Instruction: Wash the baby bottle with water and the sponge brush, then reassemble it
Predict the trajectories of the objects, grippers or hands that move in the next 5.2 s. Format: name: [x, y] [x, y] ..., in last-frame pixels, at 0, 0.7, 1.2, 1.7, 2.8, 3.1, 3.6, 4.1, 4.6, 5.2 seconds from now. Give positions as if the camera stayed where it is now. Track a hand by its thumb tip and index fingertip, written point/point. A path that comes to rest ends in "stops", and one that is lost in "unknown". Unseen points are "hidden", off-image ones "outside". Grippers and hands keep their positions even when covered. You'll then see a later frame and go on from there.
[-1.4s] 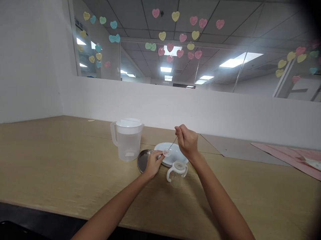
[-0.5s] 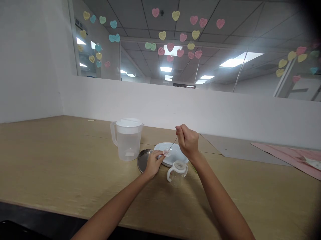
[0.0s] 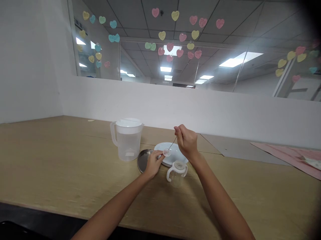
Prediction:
thin wire straw brush: [172, 143] [167, 145] hidden hidden [182, 137] [176, 148] [172, 147] [170, 151] [169, 154] [169, 154]
clear bottle nipple with straw: [165, 153] [165, 150] [160, 145] [161, 145] [163, 149] [164, 151] [163, 151] [162, 149] [176, 151] [174, 147]
left hand: [166, 154]/[168, 154] [166, 152]/[168, 151] [164, 147]/[165, 144] [165, 147]/[166, 146] [163, 150]/[165, 149] [165, 152]/[166, 152] [164, 152]/[164, 152] [164, 152]/[165, 149] [152, 149]/[155, 149] [154, 158]/[155, 156]
right hand: [176, 129]/[176, 136] [164, 135]/[166, 143] [159, 142]/[157, 145] [160, 137]/[163, 140] [194, 120]/[195, 125] [182, 138]/[183, 142] [177, 143]/[178, 141] [164, 152]/[161, 150] [178, 154]/[175, 154] [173, 149]/[171, 150]

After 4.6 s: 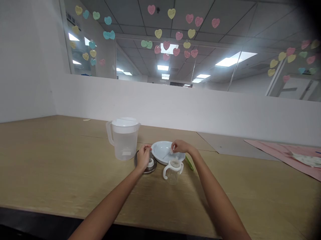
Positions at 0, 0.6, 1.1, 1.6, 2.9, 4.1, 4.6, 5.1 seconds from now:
clear bottle nipple with straw: [172, 149] [170, 145] [168, 140] [169, 144] [160, 146] [157, 149] stops
white screw collar ring: [151, 163] [152, 163] [148, 155] [152, 152] [160, 149] [157, 150] [156, 148] [155, 147]
left hand: [149, 148]/[152, 148] [150, 157]/[152, 155] [144, 150]/[143, 148] [149, 149]/[150, 148] [159, 148]/[161, 147] [156, 149]/[157, 150] [156, 147]/[156, 148] [155, 147]/[154, 145]
right hand: [174, 152]/[172, 152] [169, 147]/[168, 149] [171, 144]/[170, 144] [172, 150]/[169, 149] [161, 147]/[159, 145] [158, 149]/[157, 148] [156, 146]/[157, 146] [159, 148]/[157, 145]

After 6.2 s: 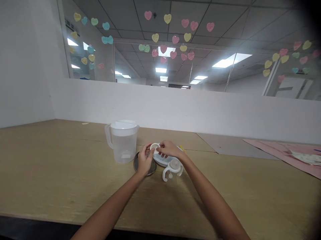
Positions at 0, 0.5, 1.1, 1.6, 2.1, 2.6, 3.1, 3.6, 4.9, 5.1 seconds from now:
right hand: [156, 150]/[159, 153] [155, 148]/[156, 147] [157, 150]/[156, 148] [155, 147]/[155, 147] [154, 149]/[156, 149] [154, 147]/[155, 149] [154, 148]/[154, 148] [153, 146]/[153, 147] [158, 142]/[158, 144] [159, 143]/[159, 145]

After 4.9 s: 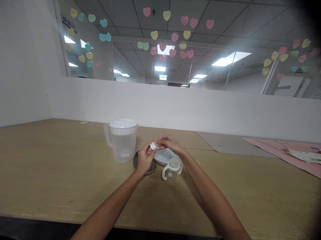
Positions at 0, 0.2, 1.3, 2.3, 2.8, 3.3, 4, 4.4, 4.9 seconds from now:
clear bottle nipple with straw: [155, 145] [156, 145] [173, 159] hidden hidden [171, 159] stops
white screw collar ring: [153, 146] [155, 146] [173, 163] [170, 163] stops
clear baby bottle with white handles: [173, 169] [173, 169] [172, 170] [170, 170] [166, 170] [168, 171] stops
clear dome bottle cap: hidden hidden [147, 157] [147, 157] [147, 157] [147, 157] [171, 158] stops
left hand: [157, 149]/[154, 142] [158, 150]/[155, 141] [173, 173]/[171, 156] [168, 172]/[167, 158] [168, 168]/[166, 156] [148, 158]/[146, 152] [170, 165]/[171, 152] [175, 180]/[169, 151] [174, 177]/[170, 151]
right hand: [158, 141]/[157, 143] [159, 141]/[159, 144] [177, 154]/[170, 159] [165, 161]/[167, 158] [169, 158]/[172, 164] [167, 166]/[172, 158] [166, 166]/[174, 149] [165, 165]/[171, 151] [165, 166]/[171, 151]

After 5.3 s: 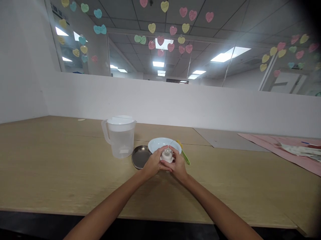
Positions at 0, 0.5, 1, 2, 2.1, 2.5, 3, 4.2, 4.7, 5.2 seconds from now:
clear dome bottle cap: [168, 152] [168, 152] [168, 152] [168, 152] [168, 153] [169, 153] [174, 150] hidden hidden hidden
left hand: [172, 171]/[167, 147] [172, 171]/[168, 147] [172, 171]/[168, 147] [169, 165]/[167, 151] [170, 167]/[168, 152] stops
right hand: [163, 161]/[168, 147] [163, 160]/[168, 147] [163, 159]/[169, 147] [171, 155]/[173, 145] [167, 159]/[170, 146] [168, 157]/[170, 146] [172, 156]/[179, 145] [174, 149]/[170, 153] [165, 159]/[169, 154] [189, 141]/[187, 139]

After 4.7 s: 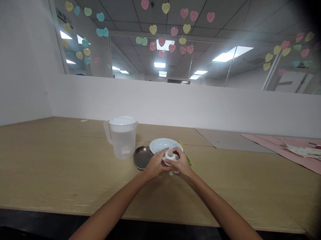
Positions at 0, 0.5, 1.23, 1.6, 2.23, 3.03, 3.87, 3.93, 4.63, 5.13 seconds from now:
clear bottle nipple with straw: [170, 153] [170, 151] [183, 139] [193, 136] [184, 142] [173, 149] [187, 141] [187, 141] [181, 146] hidden
white screw collar ring: [170, 157] [170, 156] [179, 142] [188, 138] [181, 144] [173, 151] [186, 145] [185, 145] [181, 148] hidden
right hand: [167, 160]/[170, 155] [190, 142]/[189, 140] [181, 145]/[177, 145] [191, 139]/[186, 138] unknown

